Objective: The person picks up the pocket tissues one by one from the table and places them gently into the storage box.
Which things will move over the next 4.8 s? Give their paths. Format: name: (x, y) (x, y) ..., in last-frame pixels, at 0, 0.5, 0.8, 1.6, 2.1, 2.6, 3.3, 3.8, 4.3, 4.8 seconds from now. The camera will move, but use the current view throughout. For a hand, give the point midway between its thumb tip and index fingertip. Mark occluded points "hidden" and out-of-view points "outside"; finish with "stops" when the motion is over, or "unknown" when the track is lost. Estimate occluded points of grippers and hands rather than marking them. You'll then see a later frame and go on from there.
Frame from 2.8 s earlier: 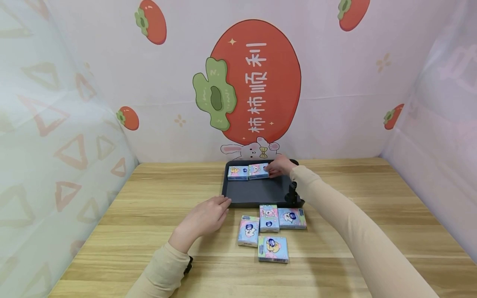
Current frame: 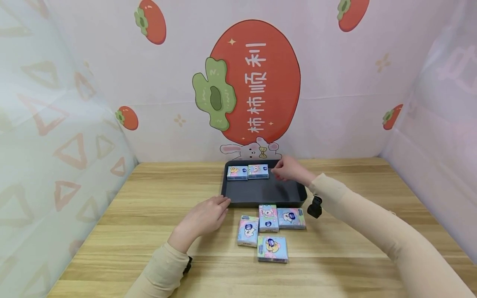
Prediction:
right hand: (270, 173) (273, 179) (276, 181) (285, 193) (288, 200) (295, 206) (297, 215) (295, 218) stops

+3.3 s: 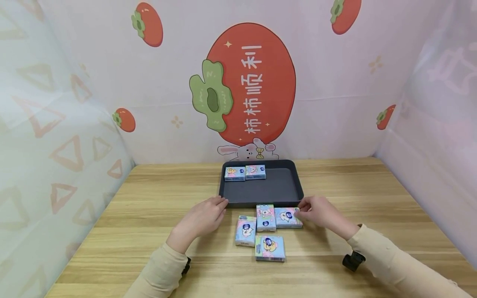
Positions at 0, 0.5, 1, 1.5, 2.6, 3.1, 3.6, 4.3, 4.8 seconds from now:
blue pocket tissue pack with white cartoon: (288, 218) (288, 217) (288, 218) (289, 218) (292, 219) (294, 217) (296, 216) (297, 210) (296, 206)
right hand: (294, 214) (292, 217) (292, 216) (293, 218) (296, 218) (299, 217) (302, 214) (301, 204) (300, 199)

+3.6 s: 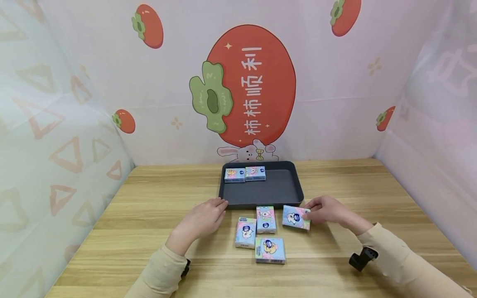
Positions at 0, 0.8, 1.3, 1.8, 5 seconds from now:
blue pocket tissue pack with white cartoon: (297, 218) (297, 211) (296, 207) (295, 202) (281, 172)
right hand: (302, 216) (301, 205) (300, 200) (299, 194) (284, 168)

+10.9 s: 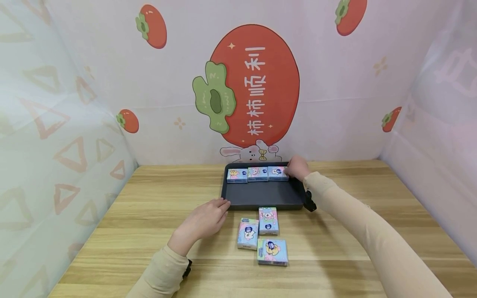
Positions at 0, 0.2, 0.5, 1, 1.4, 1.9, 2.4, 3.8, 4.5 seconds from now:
right hand: (283, 174) (283, 174) (283, 174) (284, 170) (283, 165) (283, 170) (282, 175) (281, 200) (280, 214)

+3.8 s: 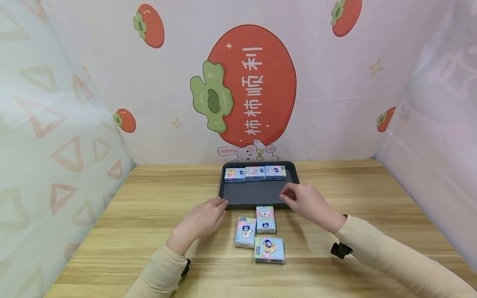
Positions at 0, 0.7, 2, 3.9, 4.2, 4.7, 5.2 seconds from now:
right hand: (278, 199) (278, 212) (273, 238) (275, 247) stops

